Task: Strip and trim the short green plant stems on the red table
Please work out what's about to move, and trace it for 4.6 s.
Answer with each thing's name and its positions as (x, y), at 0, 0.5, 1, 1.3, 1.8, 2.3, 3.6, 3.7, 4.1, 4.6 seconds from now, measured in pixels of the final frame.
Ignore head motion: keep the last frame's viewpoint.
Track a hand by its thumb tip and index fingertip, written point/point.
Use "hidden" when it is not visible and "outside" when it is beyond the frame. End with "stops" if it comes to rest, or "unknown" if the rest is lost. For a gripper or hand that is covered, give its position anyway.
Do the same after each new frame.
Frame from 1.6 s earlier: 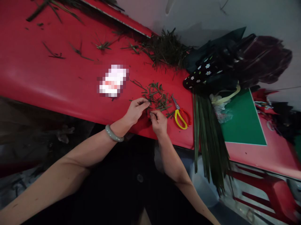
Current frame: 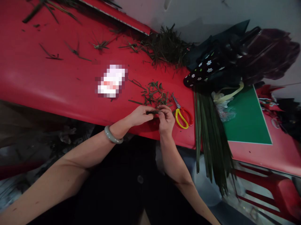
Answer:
left hand: (153, 116)/(159, 115) (156, 112)/(158, 111) (153, 106)/(154, 105) (154, 110)/(156, 107) (154, 111)/(155, 109) (153, 109)/(153, 107) (155, 113)/(155, 113) stops
right hand: (160, 112)/(159, 112) (161, 111)/(160, 112) (153, 112)/(152, 112) (158, 110)/(156, 111) (160, 111)/(158, 111) (156, 112)/(155, 109) (159, 111)/(157, 110) stops

